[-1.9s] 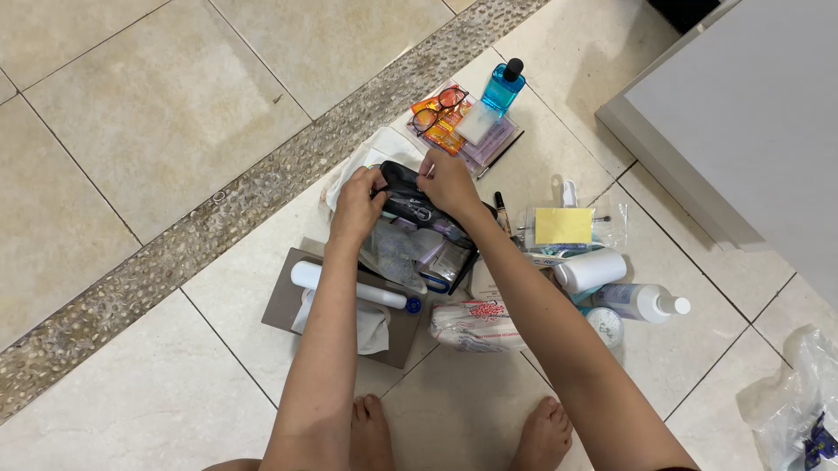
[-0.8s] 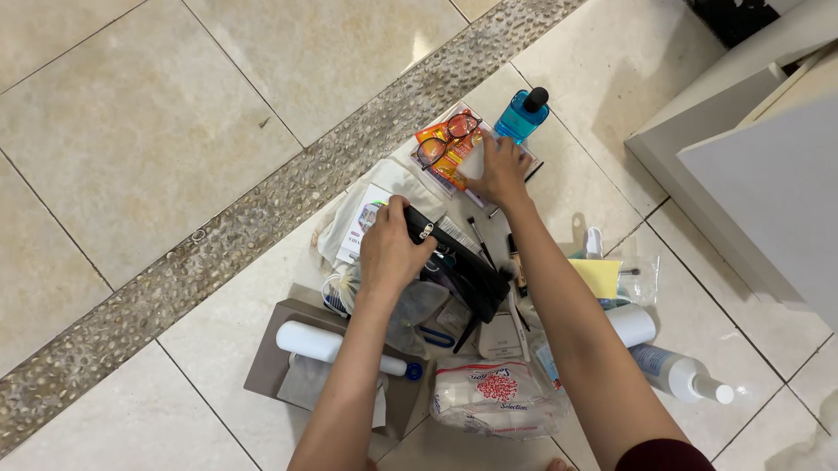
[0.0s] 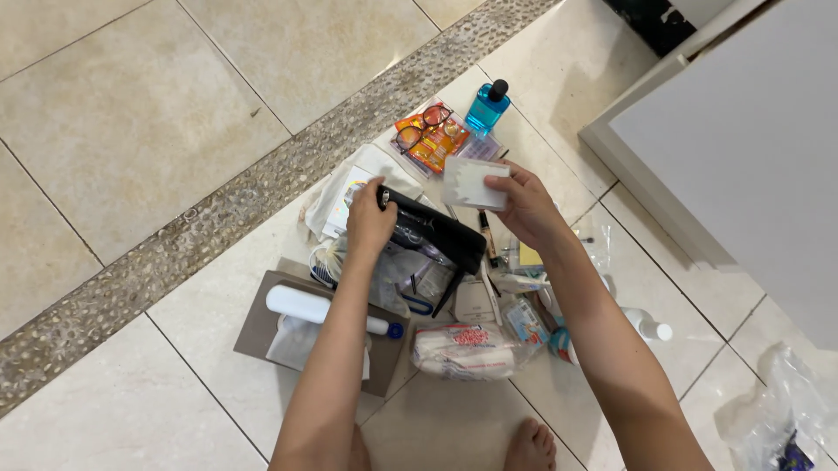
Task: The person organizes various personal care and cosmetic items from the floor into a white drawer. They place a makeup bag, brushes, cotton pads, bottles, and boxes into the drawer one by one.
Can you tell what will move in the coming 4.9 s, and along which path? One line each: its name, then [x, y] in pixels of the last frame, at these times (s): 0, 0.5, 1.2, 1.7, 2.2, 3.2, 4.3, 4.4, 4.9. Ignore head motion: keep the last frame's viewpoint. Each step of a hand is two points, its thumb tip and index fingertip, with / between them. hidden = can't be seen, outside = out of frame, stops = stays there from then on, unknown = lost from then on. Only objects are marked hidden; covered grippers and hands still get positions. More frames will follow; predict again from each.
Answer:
black makeup bag with clear window: [432, 233] [440, 236] [440, 235] [434, 232] [425, 238] [524, 252] [463, 218] [446, 218] [433, 211]
flat translucent white plastic case: [475, 183] [494, 182] [553, 174] [550, 178] [507, 162] outside stops
left hand: [390, 202]/[381, 177] [400, 213]/[390, 201] [400, 213]/[388, 200] [399, 212]/[387, 200] [384, 207]/[385, 198] [481, 217]/[485, 211] [404, 212]/[405, 204] [392, 218]/[391, 210] [371, 216]/[380, 198]
right hand: [493, 178]/[486, 172] [507, 186]/[476, 175] [535, 187]/[533, 214] [539, 198]/[536, 246] [529, 201]/[522, 208] outside [417, 242]/[426, 215] [396, 241]/[408, 219] [386, 214]/[393, 208]

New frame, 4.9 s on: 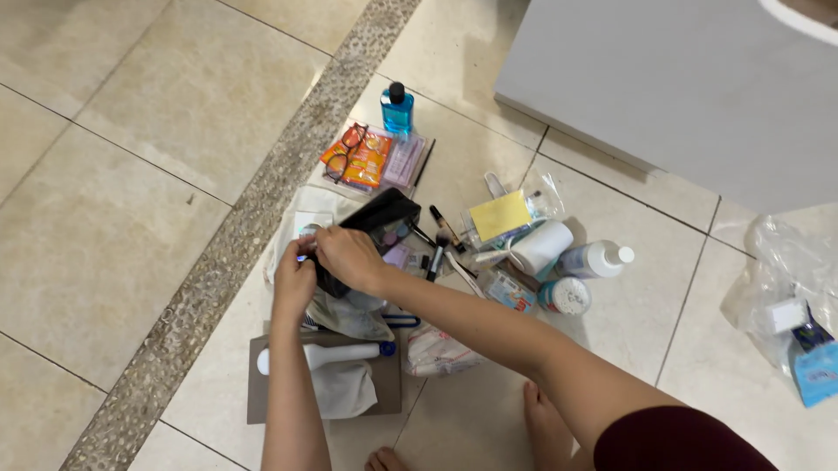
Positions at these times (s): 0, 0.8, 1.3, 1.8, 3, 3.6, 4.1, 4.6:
black makeup bag with clear window: [367, 229] [340, 212] [361, 154] outside [583, 77] [558, 91] [543, 107] [551, 84]
white drawer with red corner tab: [687, 92] [687, 92] [687, 92] [687, 92] [712, 45] [714, 36] stops
white drawer lined with printed paper: [576, 136] [576, 136] [576, 136] [576, 136] [576, 136] [610, 112] [598, 125] [601, 174]
left hand: [310, 258]/[313, 237] [291, 245]/[278, 241] [261, 185]/[240, 159] outside [509, 45]/[488, 30] [498, 77]/[485, 69] [489, 100]/[481, 90] [482, 70]/[474, 64]
right hand: [321, 252]/[326, 243] [404, 154]/[414, 152] [469, 183]/[474, 91] outside [816, 0]/outside [641, 107]/[645, 65] [613, 102]/[632, 64] [614, 153]/[626, 120]

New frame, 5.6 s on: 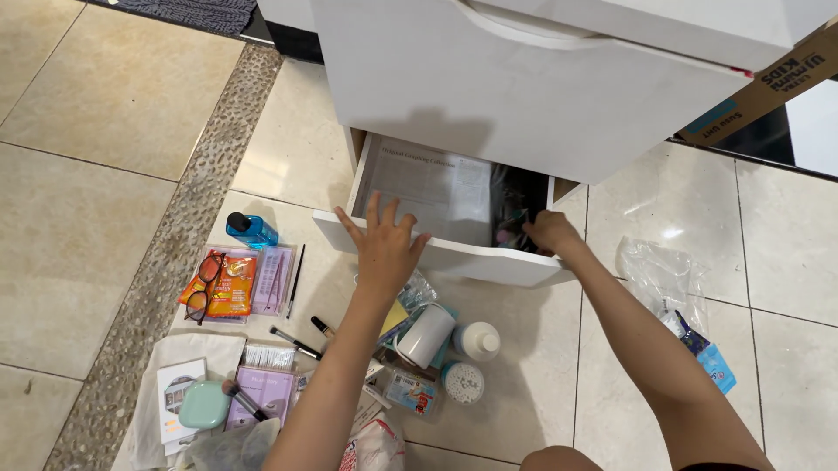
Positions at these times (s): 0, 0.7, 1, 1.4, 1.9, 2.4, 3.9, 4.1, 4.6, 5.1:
white drawer lined with printed paper: [445, 242] [452, 264] stops
clear plastic brush sleeve: [411, 296] [411, 296] [396, 294] [397, 288] [369, 309] [338, 331] [287, 350] [287, 349] [287, 312] [325, 324]
flat yellow packet with black back: [393, 315] [393, 315] [382, 305] [390, 295] [363, 321] [330, 373] [272, 429] [272, 430] [287, 414] [303, 396]
left hand: [429, 238]/[412, 227] [343, 297]/[329, 276] [313, 388]/[298, 366] [297, 423]/[284, 402] [271, 405]/[280, 392] [257, 418]/[265, 398] [219, 445]/[204, 414] [223, 437]/[210, 411] [192, 462]/[178, 450] [241, 463]/[224, 465]
right hand: [525, 223]/[540, 240] [492, 254]/[506, 250] [392, 331]/[374, 300] [399, 296]/[393, 286] [363, 332]/[363, 328] [306, 384]/[297, 391] [249, 400]/[246, 393] [253, 394]/[251, 389] [259, 415]/[257, 406] [291, 396]/[296, 391]

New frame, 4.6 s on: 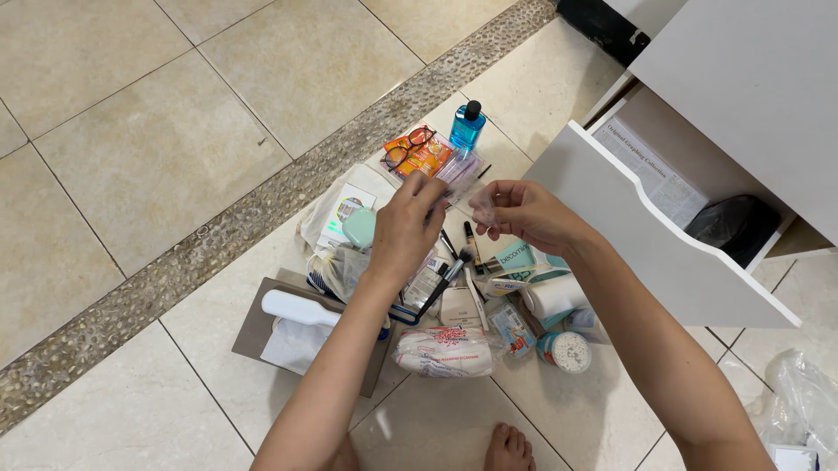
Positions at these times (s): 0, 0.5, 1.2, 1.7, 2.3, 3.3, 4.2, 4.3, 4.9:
clear plastic brush sleeve: [458, 200] [470, 233] [470, 235] [457, 166] [439, 178] [396, 228] [360, 227] [356, 235] [353, 230]
flat yellow packet with black back: [453, 251] [477, 243] [473, 247] [503, 231] stops
pink-tipped blush brush: [394, 233] [394, 233] [394, 233] [394, 233] [394, 233] [394, 233] [394, 233] [394, 233] [446, 171]
left hand: [443, 205]/[444, 190] [455, 234]/[457, 222] [456, 250]/[461, 195] [460, 183]/[452, 188] [428, 166]/[424, 150] [406, 208]/[392, 205] [362, 180]/[361, 175] [359, 189]/[361, 186] [361, 182]/[369, 182]
right hand: [482, 213]/[479, 209] [490, 225]/[491, 227] [483, 198]/[480, 194] [456, 172]/[450, 154] [448, 174]/[448, 174] [404, 219]/[399, 215] [390, 172]/[382, 180] [401, 177]/[395, 182] [461, 157]/[463, 164]

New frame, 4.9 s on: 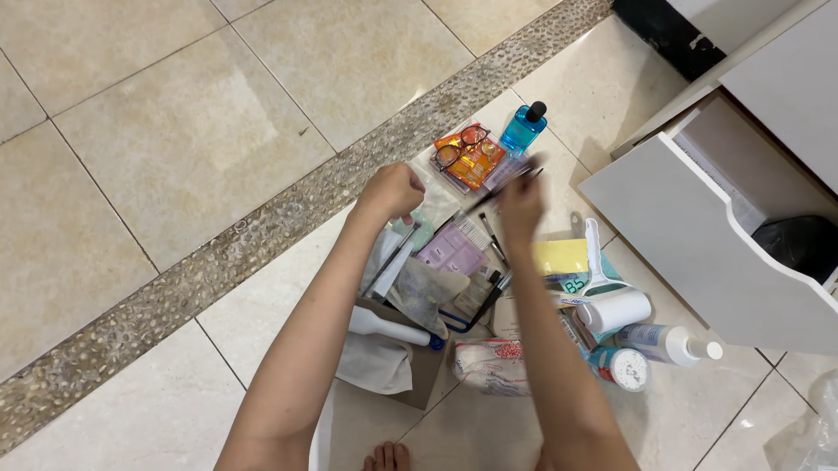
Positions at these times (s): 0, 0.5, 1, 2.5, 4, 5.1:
clear plastic brush sleeve: [399, 249] [400, 249] [403, 243] [401, 249] [403, 242] [430, 231]
pink-tipped blush brush: [498, 190] [448, 185] [398, 245] [394, 252] [398, 246] [430, 239]
small eyeshadow brush with silver ferrule: [491, 235] [491, 235] [491, 235] [518, 196] [405, 246] [424, 244]
large gray-bristled powder brush: [490, 300] [490, 300] [490, 300] [490, 300] [490, 300] [551, 165]
left hand: [412, 196]/[419, 197] [423, 198]/[425, 197] [426, 196]/[426, 187] [422, 208]/[423, 200] [422, 198]/[430, 191] [425, 184]/[438, 179]
right hand: [514, 176]/[514, 183] [451, 176]/[470, 159] [502, 210]/[502, 206] [516, 196]/[516, 192] [468, 164]/[462, 163] [561, 158]/[559, 156]

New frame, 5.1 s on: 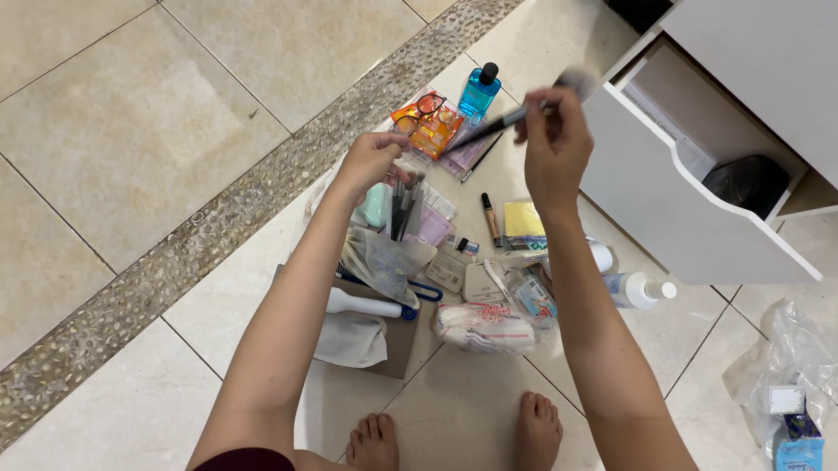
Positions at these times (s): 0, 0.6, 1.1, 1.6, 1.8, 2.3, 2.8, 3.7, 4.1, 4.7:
clear plastic brush sleeve: [405, 199] [403, 203] [401, 201] [418, 179] [422, 175] [380, 142] [380, 143] [411, 163] [419, 176] [436, 198]
pink-tipped blush brush: [405, 207] [403, 210] [403, 210] [420, 193] [424, 186] [390, 148] [390, 148] [418, 175] [427, 186] [435, 212]
small eyeshadow brush with silver ferrule: [399, 212] [398, 217] [397, 218] [424, 198] [432, 189] [398, 150] [399, 148] [427, 176] [437, 188] [452, 213]
large gray-bristled powder brush: [517, 115] [411, 151] [394, 206] [411, 178] [413, 170] [372, 145] [371, 140] [402, 159] [413, 172] [433, 191]
long thin black makeup brush: [482, 157] [482, 157] [482, 157] [482, 157] [482, 157] [482, 157] [485, 135] [508, 36] [508, 92] [496, 184]
left hand: [395, 150]/[409, 145] [402, 159]/[418, 150] [386, 161]/[406, 148] [405, 151]/[385, 117] [426, 197]/[422, 190] [394, 172]/[392, 149] [393, 172]/[388, 154] [413, 195]/[415, 180] [418, 208]/[427, 189] [433, 221]/[437, 213]
right hand: [529, 109]/[527, 107] [414, 145]/[427, 109] [437, 166]/[435, 127] [419, 185]/[419, 176] [423, 171]/[427, 170] [490, 185]/[487, 180] [471, 179]/[488, 172] [599, 38]/[588, 36] [570, 38]/[557, 46] [534, 105]/[519, 116]

